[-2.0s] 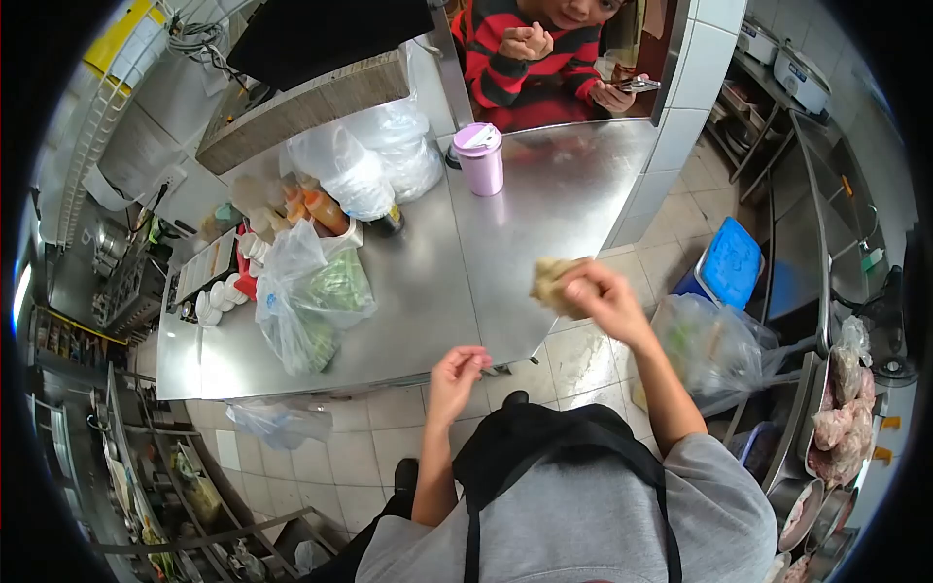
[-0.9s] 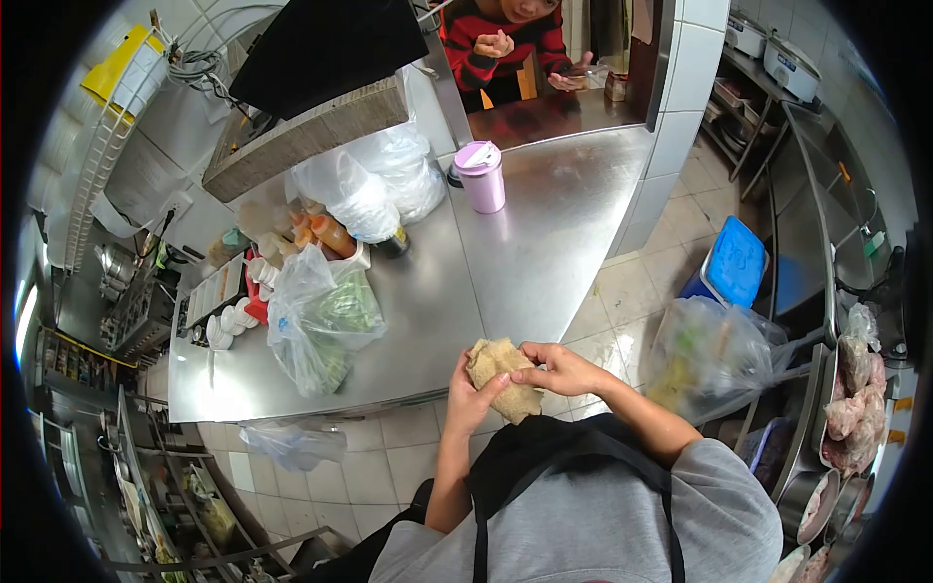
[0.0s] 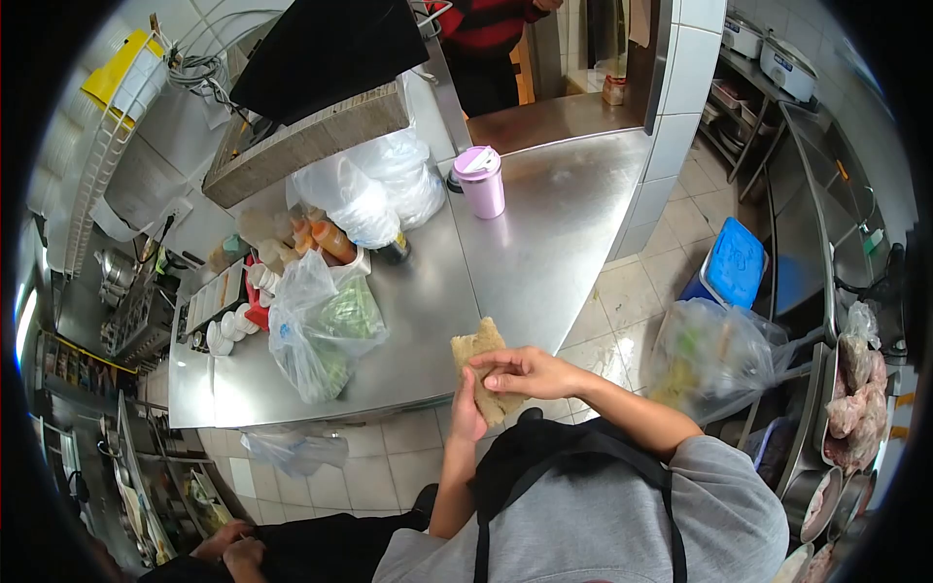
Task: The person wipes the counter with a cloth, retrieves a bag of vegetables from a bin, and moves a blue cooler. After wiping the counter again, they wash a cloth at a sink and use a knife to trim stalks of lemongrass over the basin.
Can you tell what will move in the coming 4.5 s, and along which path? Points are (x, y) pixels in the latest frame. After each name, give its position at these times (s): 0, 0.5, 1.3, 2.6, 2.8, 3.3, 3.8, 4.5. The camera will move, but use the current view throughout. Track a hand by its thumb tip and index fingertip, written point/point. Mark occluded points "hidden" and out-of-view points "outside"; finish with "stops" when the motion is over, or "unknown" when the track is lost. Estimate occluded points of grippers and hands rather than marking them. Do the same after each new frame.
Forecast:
tan cleaning cloth: (485, 364) (484, 365) (471, 344) (571, 253) (557, 281) (608, 302) (706, 307) (700, 487)
left hand: (455, 365)/(494, 350) (454, 360)/(488, 347) (441, 359)/(473, 333) (433, 365)/(432, 353) (473, 344)/(473, 330) (590, 318)/(595, 307) (700, 295)/(707, 308) (699, 501)/(721, 493)
right hand: (488, 380)/(470, 358) (488, 424)/(470, 373) (491, 386)/(477, 353) (570, 279)/(575, 257) (564, 308)/(564, 290) (630, 312)/(616, 300) (743, 297)/(733, 288) (719, 491)/(714, 472)

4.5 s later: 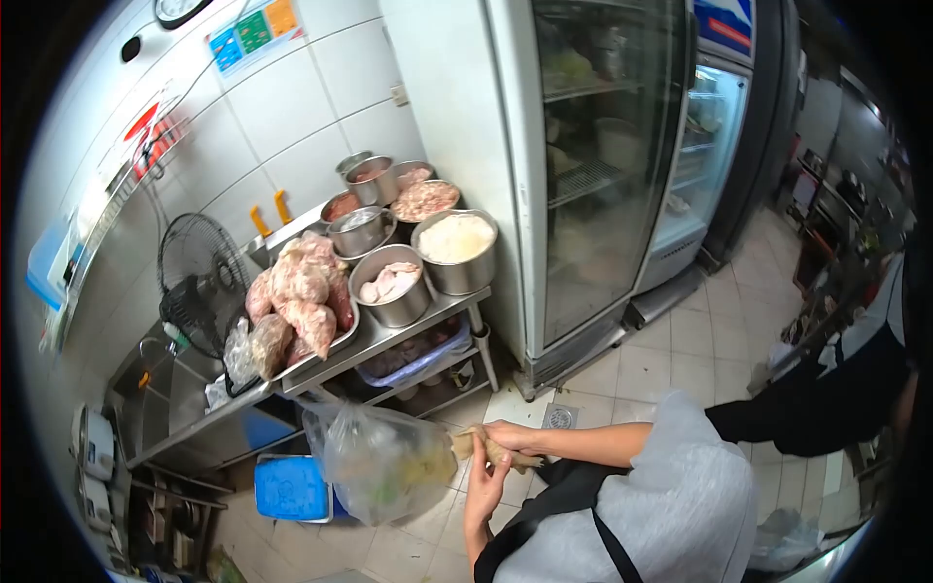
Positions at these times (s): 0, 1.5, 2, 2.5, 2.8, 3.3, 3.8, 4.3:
tan cleaning cloth: (491, 449) (590, 382) (507, 510) (440, 555) (371, 564) (322, 568) (238, 568) (216, 529)
left hand: (507, 453)/(478, 429) (588, 389)/(584, 384) (502, 519)/(495, 509) outside/(453, 573) (389, 572)/(381, 579) (315, 576)/(322, 578) (231, 561)/(236, 558) (211, 542)/(216, 542)
right hand: (473, 422)/(466, 440) (608, 399)/(592, 392) (516, 494)/(482, 475) (409, 537)/(406, 539) (346, 544)/(346, 549) (301, 550)/(303, 552) (240, 559)/(245, 566) (214, 525)/(213, 527)

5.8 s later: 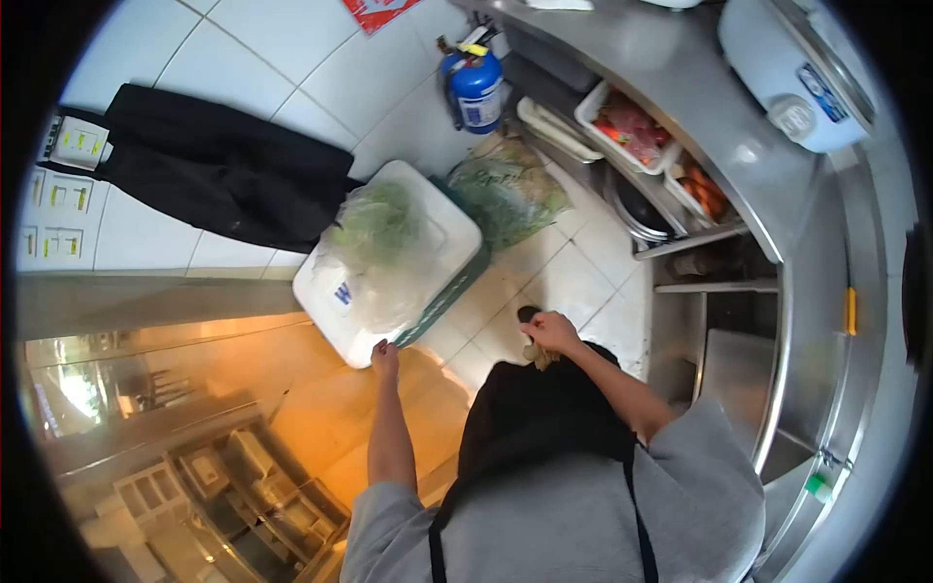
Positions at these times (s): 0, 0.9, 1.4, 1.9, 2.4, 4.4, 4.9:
tan cleaning cloth: (541, 351) (366, 218) (374, 233) (372, 244) (466, 255) (582, 168) (412, 237)
clear plastic bag of green vegetables: (383, 251) (364, 236) (363, 239) (354, 226) (358, 201) (370, 216) (357, 243)
small bag of red chilies: hidden hidden (336, 255) (307, 262) (448, 212) (634, 116) (634, 116)
left hand: (389, 339)/(385, 334) (338, 240)/(330, 231) (338, 250)/(329, 245) (286, 268)/(292, 264) (432, 199)/(444, 201) (347, 253)/(316, 244) (335, 261)/(304, 233)
right hand: (524, 328)/(532, 327) (366, 195)/(371, 195) (375, 209)/(381, 207) (366, 224)/(377, 221) (457, 223)/(467, 212) (565, 154)/(583, 146) (416, 215)/(421, 204)

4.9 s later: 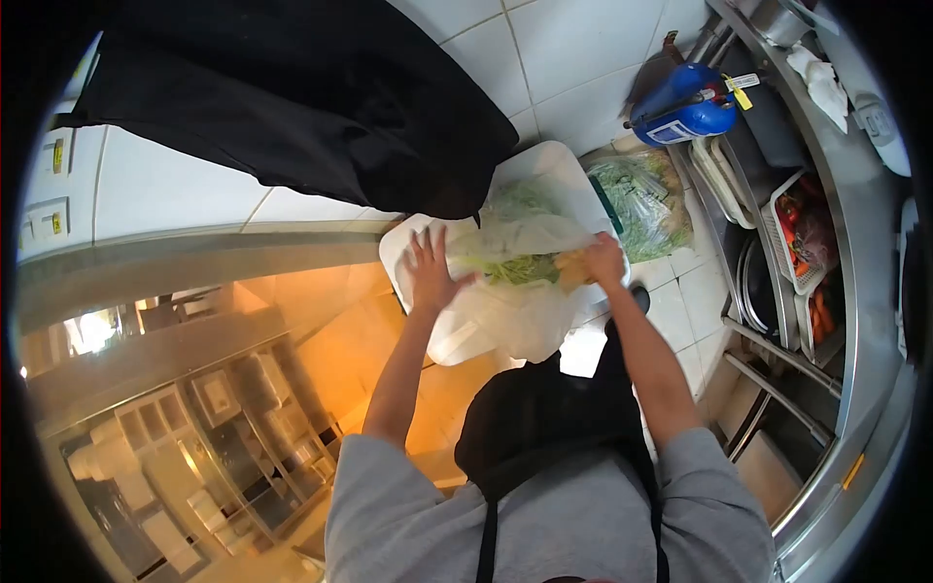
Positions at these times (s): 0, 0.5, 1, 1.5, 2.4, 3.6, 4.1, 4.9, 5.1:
tan cleaning cloth: (574, 268) (528, 351) (626, 390) (702, 384) (791, 370) (709, 461) (663, 524) (656, 531) (655, 527)
blue cooler with white handle: (641, 511) (641, 511) (641, 511) (641, 511) (641, 511) (641, 511) (608, 546) (613, 535) (613, 534)
clear plastic bag of green vegetables: (518, 265) (514, 259) (666, 311) (805, 377) hidden hidden hidden hidden hidden
left hand: (479, 276)/(445, 225) (527, 312)/(501, 287) (646, 323)/(655, 320) (781, 381)/(783, 375) (825, 297)/(821, 287) (710, 468)/(705, 464) (657, 525)/(654, 523) (653, 534)/(650, 534) (651, 532)/(650, 532)
right hand: (590, 245)/(596, 231) (543, 317)/(546, 312) (663, 355)/(633, 354) (754, 373)/(744, 356) (808, 369)/(801, 356) (609, 516)/(600, 509) (606, 540)/(600, 534) (612, 531)/(610, 521) (613, 527)/(605, 519)

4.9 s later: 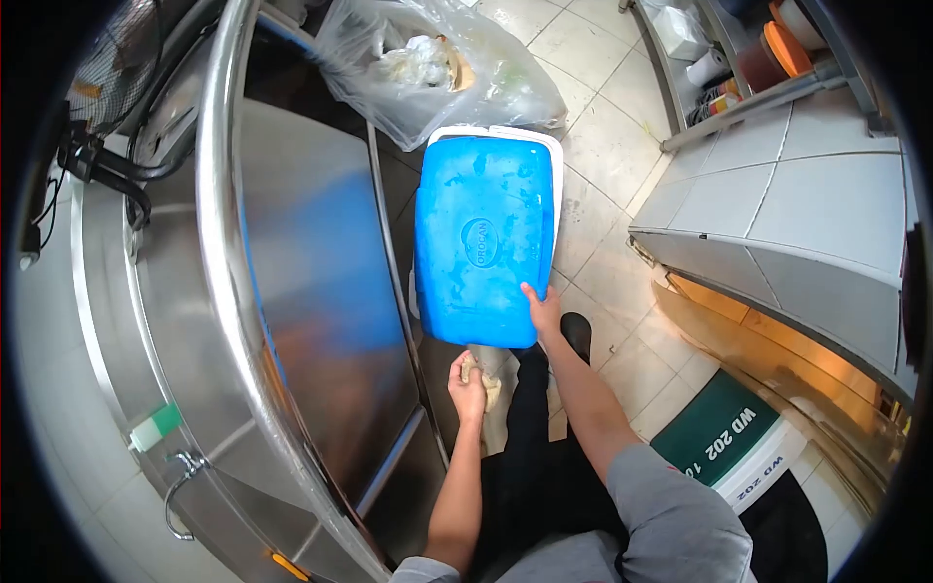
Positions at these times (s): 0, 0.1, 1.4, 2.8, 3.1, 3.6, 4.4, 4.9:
tan cleaning cloth: (483, 382) (480, 374) (456, 345) (560, 307) (575, 330) (564, 325) (517, 313) (520, 325)
blue cooler with white handle: (485, 239) (485, 239) (473, 240) (603, 328) (601, 339) (603, 341) (603, 327) (600, 338)
left hand: (475, 365)/(470, 349) (470, 352)/(461, 337) (451, 312)/(416, 324) (572, 314)/(565, 267) (579, 344)/(582, 291) (588, 322)/(571, 287) (562, 316)/(553, 269) (565, 323)/(560, 279)
right hand: (525, 281)/(534, 282) (526, 284)/(547, 283) (530, 254)/(536, 259) (616, 382)/(611, 387) (611, 394)/(608, 397) (607, 395)/(604, 394) (656, 307)/(671, 293) (641, 292)/(647, 266)

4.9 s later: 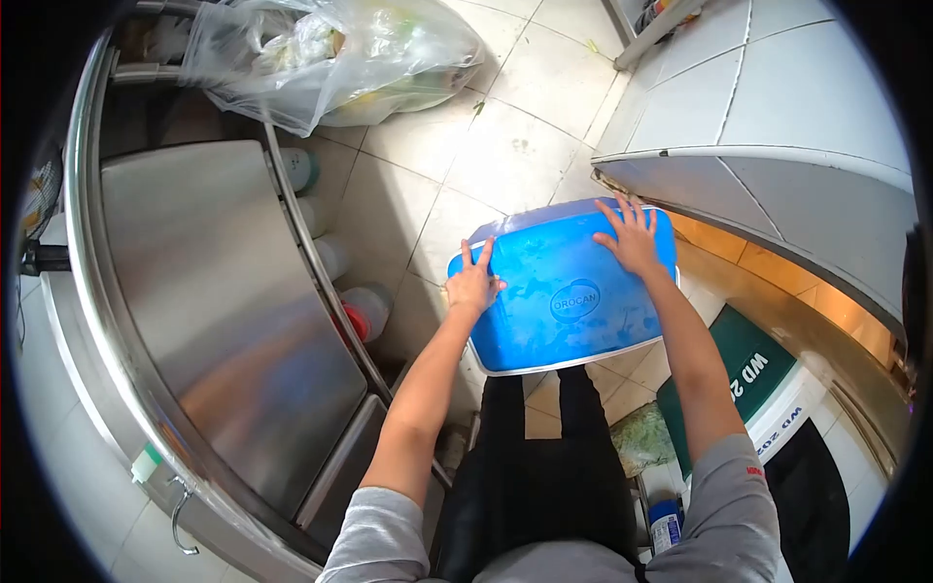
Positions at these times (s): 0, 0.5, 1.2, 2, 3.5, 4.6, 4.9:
tan cleaning cloth: (449, 296) (464, 289) (502, 395) outside hidden (827, 478) outside
blue cooler with white handle: (569, 291) (569, 291) (581, 297) (714, 521) (801, 518) (793, 493) (793, 493)
left hand: (505, 285)/(490, 234) (505, 283)/(525, 240) (521, 379)/(505, 361) (672, 580)/(675, 552) unknown
right hand: (596, 233)/(600, 201) (593, 349)/(577, 352) (663, 340)/(651, 340) (747, 533)/(733, 539) outside/(751, 572) (723, 576)/(714, 565) outside/(707, 579)

